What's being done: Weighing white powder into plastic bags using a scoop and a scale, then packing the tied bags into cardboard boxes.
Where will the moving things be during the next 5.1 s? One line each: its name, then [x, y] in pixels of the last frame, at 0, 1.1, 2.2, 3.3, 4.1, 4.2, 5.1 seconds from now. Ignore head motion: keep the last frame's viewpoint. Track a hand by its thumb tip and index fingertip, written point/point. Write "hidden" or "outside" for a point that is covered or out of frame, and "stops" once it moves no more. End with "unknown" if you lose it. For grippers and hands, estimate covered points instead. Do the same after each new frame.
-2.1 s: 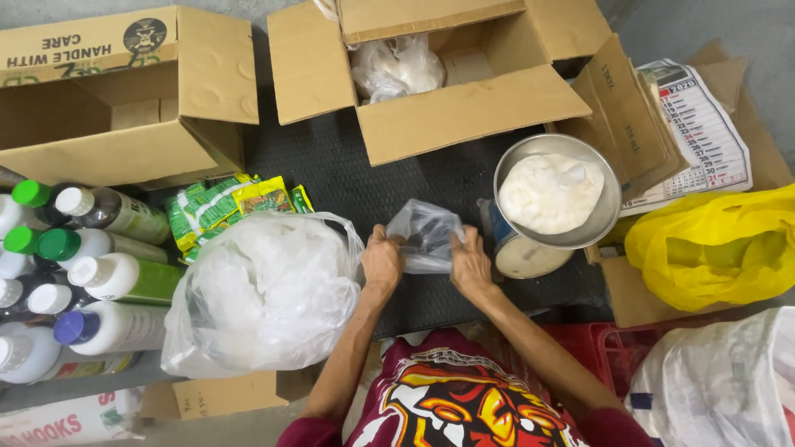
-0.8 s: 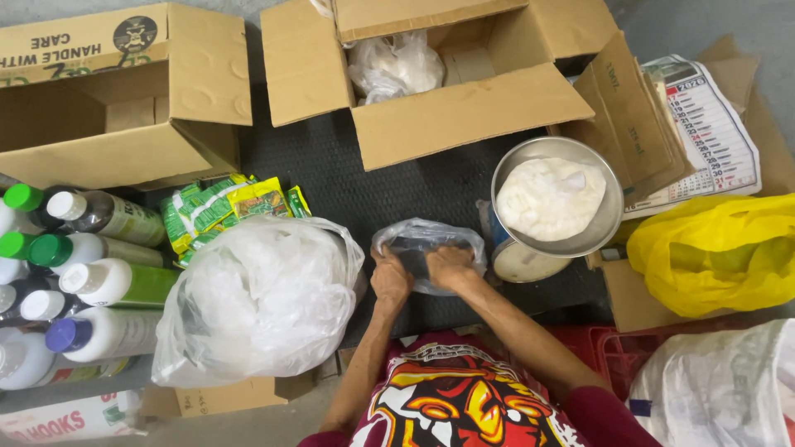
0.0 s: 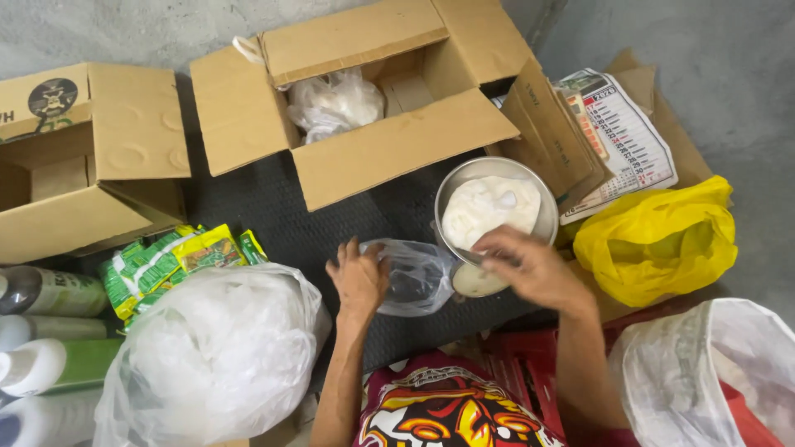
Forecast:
clear plastic carrier bag: [410, 277] [405, 290] [396, 282] [380, 260] [373, 268] [372, 265] [392, 281]
small bag of white powder: [491, 211] [511, 210] [386, 294] [366, 268] [374, 269] [377, 269] [398, 286]
left hand: [387, 260]/[379, 244] [505, 192]/[503, 182] [350, 282]/[334, 272] [351, 281]/[353, 286] [348, 288]/[341, 273] [342, 283]/[338, 266] [371, 292]/[350, 250]
right hand: [487, 266]/[478, 252] [529, 188]/[524, 176] [401, 282]/[399, 273] [387, 263]/[370, 259] [397, 271]/[390, 272] [402, 267]/[396, 262] [426, 260]/[421, 259]

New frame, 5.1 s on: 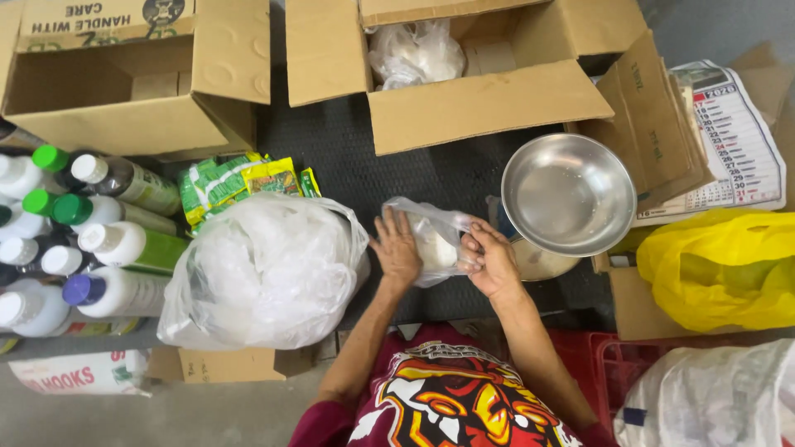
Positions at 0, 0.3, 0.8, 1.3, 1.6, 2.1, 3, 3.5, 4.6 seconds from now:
clear plastic carrier bag: [432, 242] [429, 250] [429, 255] [423, 245] [418, 250] [418, 249] [433, 255] [432, 238] [431, 264]
small bag of white powder: [436, 250] [431, 252] [428, 252] [418, 247] [411, 240] [412, 241] [431, 252] hidden hidden
left hand: [408, 250]/[397, 204] [383, 241]/[383, 232] [374, 239]/[378, 241] [399, 256]/[376, 238] [381, 258]/[380, 256] [360, 243]/[363, 238] [383, 242]/[370, 239] [441, 245]/[429, 240] [426, 219]/[423, 228]
right hand: [473, 228]/[468, 225] [484, 235]/[473, 230] [469, 266]/[463, 259] [466, 235]/[456, 233] [466, 242]/[453, 240] [470, 239]/[463, 243] [465, 247]/[459, 239] [425, 254]/[426, 239] [448, 293]/[450, 227]

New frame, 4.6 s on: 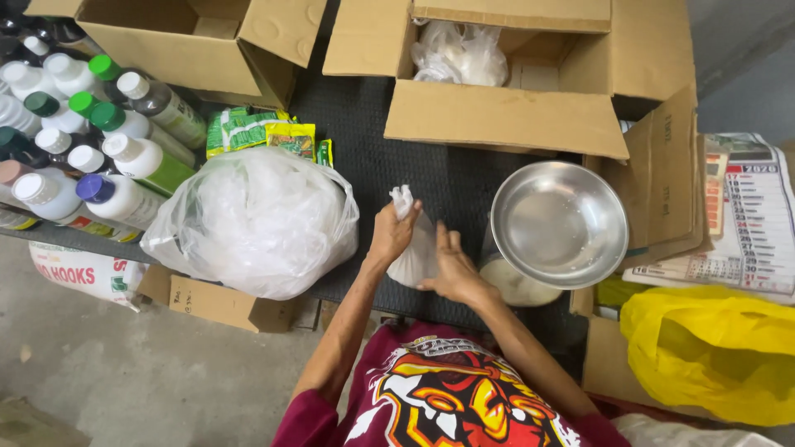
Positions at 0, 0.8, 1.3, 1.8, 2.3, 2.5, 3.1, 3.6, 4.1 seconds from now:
clear plastic carrier bag: [411, 248] [408, 246] [419, 230] [440, 147] outside outside [515, 19] [520, 39] [545, 30]
left hand: [420, 205]/[416, 214] [433, 251]/[421, 229] [422, 235]/[420, 217] [449, 130]/[455, 94] outside [476, 14]/[459, 0] [481, 92]/[477, 66] [472, 34]/[471, 27] outside
right hand: [420, 281]/[440, 218] [413, 229]/[413, 216] [419, 261]/[422, 231] [454, 168]/[449, 164] outside outside [548, 0]/[544, 3] [543, 23]/[543, 25] [576, 5]/[573, 11]

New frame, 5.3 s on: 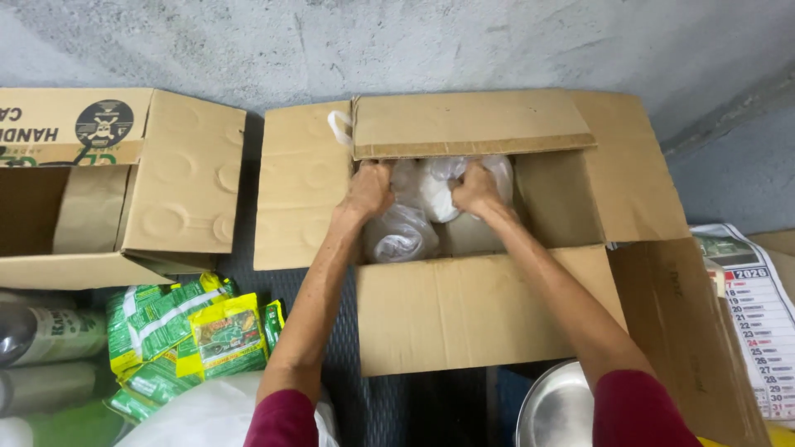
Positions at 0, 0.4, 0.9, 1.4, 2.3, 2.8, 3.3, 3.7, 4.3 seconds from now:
clear plastic carrier bag: [492, 181] [471, 196] stops
tied bag of white powder: [400, 236] [390, 240] [413, 224] [416, 225] [404, 242] [409, 230] [355, 242] stops
left hand: [391, 189]/[395, 161] [393, 183]/[389, 170] [392, 214]/[395, 197] [405, 225]/[401, 218] [393, 212]/[390, 190] [400, 229]/[394, 225] [417, 235]/[406, 221] [421, 334]/[422, 309] outside
right hand: [452, 184]/[466, 174] [388, 255]/[382, 228] [403, 204]/[400, 190] [411, 213]/[410, 202] [410, 250]/[408, 243] [443, 195]/[458, 171] [430, 204]/[422, 184] [415, 257]/[405, 236] [289, 444]/[269, 425]

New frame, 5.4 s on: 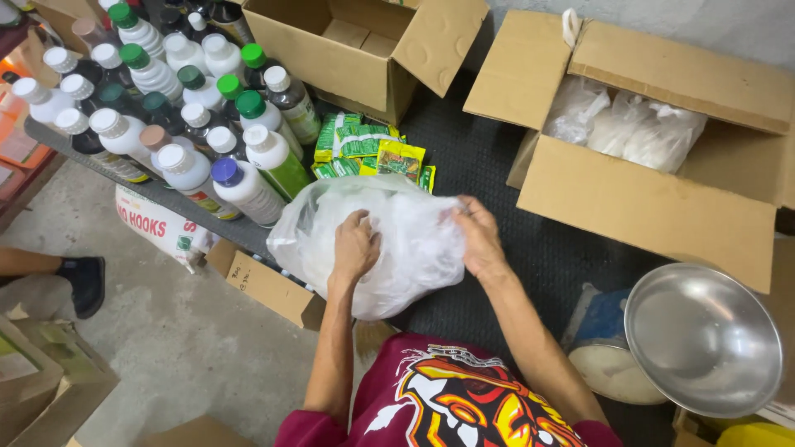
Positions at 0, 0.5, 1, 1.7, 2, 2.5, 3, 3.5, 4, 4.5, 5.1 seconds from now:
thin translucent plastic bag: [437, 236] [493, 225] [483, 262] [506, 256] [524, 274] [515, 252] [532, 275] [627, 340] [733, 423] [754, 432] [726, 397]
left hand: [378, 235]/[375, 225] [376, 219]/[372, 211] [463, 227]/[469, 217] [456, 221]/[474, 210] [494, 285]/[496, 253] [457, 199]/[472, 202] [492, 242]/[492, 236] [555, 306]/[563, 289] [651, 410]/[654, 379] [640, 380]/[646, 367] [658, 360]/[695, 348]
right hand: [449, 213]/[448, 205] [533, 207]/[527, 194] [504, 276]/[495, 268] [541, 293]/[542, 286] [593, 274]/[572, 265] [571, 318]/[594, 276] [582, 313]/[596, 291] [679, 390]/[703, 359] outside outside [743, 446]/outside

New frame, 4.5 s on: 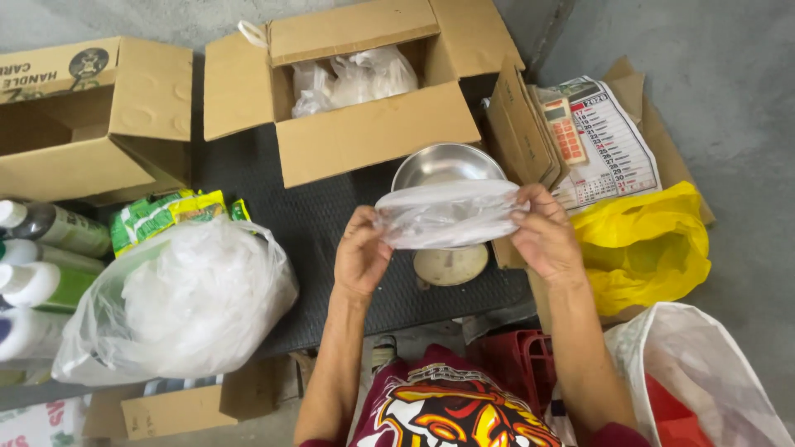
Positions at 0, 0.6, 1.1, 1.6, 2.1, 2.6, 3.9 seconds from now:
thin translucent plastic bag: [447, 214] [452, 207] [447, 204] [445, 200] [445, 200] [447, 194] [456, 189]
left hand: [380, 233]/[373, 222] [406, 214]/[419, 190] [408, 208]/[419, 202] [407, 209]/[438, 182] [406, 202]/[424, 196] [420, 187]/[425, 185] [491, 246]/[503, 243]
right hand: [522, 218]/[523, 198] [476, 230]/[499, 194] [465, 231]/[456, 201] [467, 195]/[475, 166] [471, 194]/[466, 166] [449, 223]/[428, 211] [517, 241]/[515, 227]

